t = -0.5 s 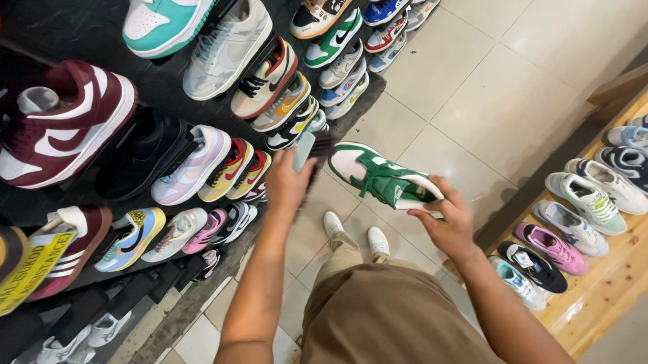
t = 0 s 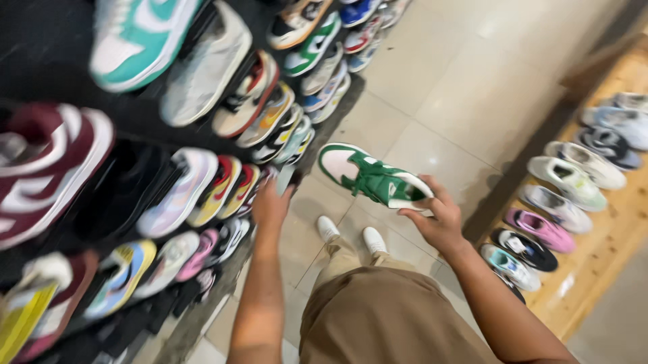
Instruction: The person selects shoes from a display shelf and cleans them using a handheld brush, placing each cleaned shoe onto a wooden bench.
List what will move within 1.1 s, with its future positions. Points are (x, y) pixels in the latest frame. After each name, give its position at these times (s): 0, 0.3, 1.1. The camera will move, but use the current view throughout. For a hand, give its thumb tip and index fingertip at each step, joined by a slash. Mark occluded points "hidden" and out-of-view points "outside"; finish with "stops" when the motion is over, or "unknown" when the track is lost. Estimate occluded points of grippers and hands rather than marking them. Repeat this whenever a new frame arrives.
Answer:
green and white sneaker: (375, 179) (392, 195) (490, 215)
handheld shoe brush: (288, 180) (309, 173) (352, 161)
left hand: (294, 191)/(278, 188) (287, 254)/(274, 266) (362, 161)/(349, 153)
right hand: (400, 215)/(417, 211) (400, 217)/(411, 225) (489, 228)/(495, 241)

